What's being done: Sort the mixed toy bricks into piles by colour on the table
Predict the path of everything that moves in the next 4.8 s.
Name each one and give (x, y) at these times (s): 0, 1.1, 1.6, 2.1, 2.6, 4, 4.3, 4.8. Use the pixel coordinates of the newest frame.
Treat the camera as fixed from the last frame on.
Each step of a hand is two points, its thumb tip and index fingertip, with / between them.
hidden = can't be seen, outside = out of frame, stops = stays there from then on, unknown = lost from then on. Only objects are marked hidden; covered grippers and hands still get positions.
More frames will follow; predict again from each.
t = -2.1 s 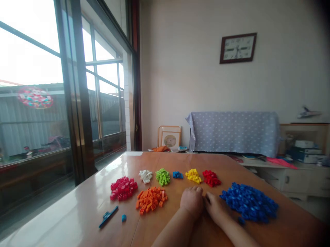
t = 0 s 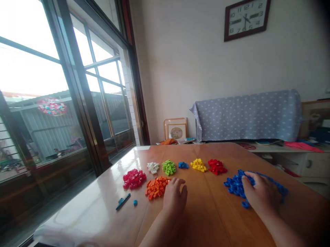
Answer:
large pile of blue bricks: (245, 185) (251, 177) (245, 181) (219, 183) (188, 179) (177, 176) (178, 174) (179, 170)
small pile of red bricks: (217, 167) (217, 167) (217, 167) (217, 167) (217, 167) (217, 167) (217, 167) (210, 164)
left hand: (183, 186)/(185, 184) (270, 209)/(271, 195) (276, 208)/(269, 194) (245, 207)/(240, 195) (201, 195)/(198, 186) (201, 195)/(204, 197) (195, 188)/(198, 187) (195, 188)/(197, 188)

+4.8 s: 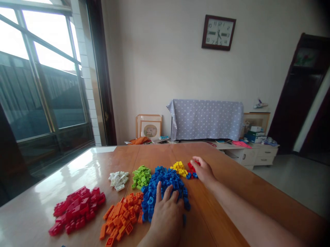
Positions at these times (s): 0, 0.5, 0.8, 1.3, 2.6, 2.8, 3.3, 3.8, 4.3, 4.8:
small pile of red bricks: (192, 168) (191, 169) (191, 173) (173, 176) (155, 184) (155, 184) (155, 184) (155, 184) (159, 186) (161, 184)
pile of yellow bricks: (179, 168) (179, 168) (179, 168) (179, 168) (181, 175) (183, 174) (182, 172) (166, 173) (172, 184) (172, 174)
left hand: (183, 208)/(185, 208) (183, 209)/(185, 206) (185, 212)/(187, 210) (186, 209)/(171, 180) (178, 203)/(167, 183) (177, 204)/(167, 183) (177, 204)/(168, 182) (177, 202)/(162, 181) (186, 217)/(169, 187) (188, 213)/(168, 188)
right hand: (192, 162)/(192, 159) (191, 168)/(192, 165) (193, 178)/(192, 173) (170, 177)/(169, 172) (181, 174)/(180, 173) (184, 179)/(180, 173) (182, 177)/(180, 173) (164, 176)/(162, 169) (168, 191)/(166, 188) (170, 181)/(168, 176)

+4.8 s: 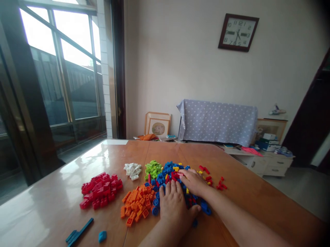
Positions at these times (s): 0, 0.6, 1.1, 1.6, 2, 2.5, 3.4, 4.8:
large pile of blue bricks: (175, 182) (172, 188) (180, 199) (188, 200) stops
pile of yellow bricks: (181, 171) (189, 176) (191, 184) (199, 176) stops
pile of orange bricks: (138, 203) (138, 203) (138, 203) (147, 199) (150, 194) (154, 189) (159, 190) (171, 188)
left hand: (200, 206)/(180, 182) (189, 194)/(180, 179) (149, 185)/(149, 166) (156, 213)/(149, 183) (159, 201)/(155, 185) (159, 194)/(154, 183) (162, 180)/(160, 178) (149, 209)/(139, 186)
right hand: (181, 176)/(178, 172) (187, 175)/(185, 171) (194, 179)/(190, 178) (191, 181)/(188, 187) (186, 184)/(182, 189) (187, 183)/(184, 188) (188, 182)/(185, 187) (190, 181)/(186, 184)

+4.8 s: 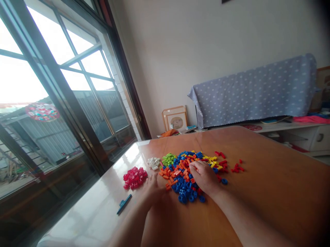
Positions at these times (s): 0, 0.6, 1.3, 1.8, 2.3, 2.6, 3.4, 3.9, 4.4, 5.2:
pile of lime green bricks: (168, 160) (168, 160) (168, 160) (168, 160) (168, 160) (168, 160) (163, 159) (169, 160) (172, 161) (179, 163)
left hand: (164, 189)/(157, 173) (175, 177)/(169, 166) (173, 172)/(168, 170) (170, 172)/(165, 170) (166, 173)/(164, 172) (167, 174)/(164, 173) (175, 147)/(180, 155) (172, 147)/(170, 152) unknown
right hand: (192, 166)/(190, 169) (192, 166)/(189, 168) (192, 167)/(191, 168) (187, 183)/(184, 176) (200, 176)/(199, 174) (197, 176)/(197, 173) (196, 175)/(195, 172) (196, 176)/(195, 173) (196, 176)/(195, 173) (201, 167)/(199, 165)

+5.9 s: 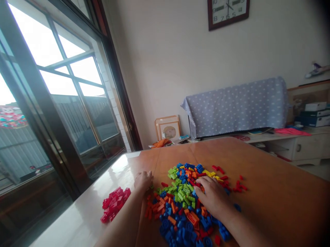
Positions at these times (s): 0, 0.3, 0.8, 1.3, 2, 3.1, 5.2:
pile of orange bricks: (162, 205) (162, 205) (162, 205) (162, 205) (162, 205) (170, 222) (147, 213)
pile of white bricks: (144, 180) (168, 180) (175, 185) (183, 191) stops
pile of crimson bricks: (115, 203) (115, 203) (115, 203) (115, 203) (133, 198) (167, 187) (167, 187)
small teal piece: outside outside outside outside outside (151, 212) (152, 212)
left hand: (151, 172)/(150, 176) (170, 173)/(171, 179) (197, 184)/(198, 181) (172, 178)/(173, 170) (129, 178)/(134, 181) (153, 220)/(149, 198) outside/(238, 240)
right hand: (198, 186)/(197, 185) (197, 186)/(196, 187) (203, 180)/(200, 181) (202, 180)/(201, 184) (198, 183)/(198, 185) (208, 174)/(205, 175) (181, 179)/(181, 178)

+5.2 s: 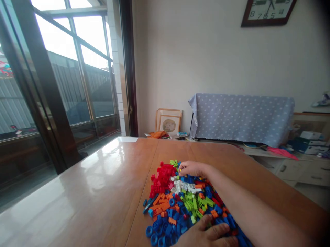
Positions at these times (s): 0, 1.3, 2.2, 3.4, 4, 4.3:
large pile of blue bricks: (173, 223) (173, 223) (179, 220) (181, 212) (186, 214) (185, 213)
pile of crimson bricks: (162, 179) (158, 191) (155, 195) stops
left hand: outside outside outside/(230, 231) (220, 243)/(210, 225) (207, 222)/(199, 211) (207, 225)/(203, 219)
right hand: (181, 175)/(180, 175) (167, 183)/(167, 181) (233, 207)/(225, 188) (184, 189)/(175, 183) (198, 189)/(189, 177) (215, 195)/(208, 180)

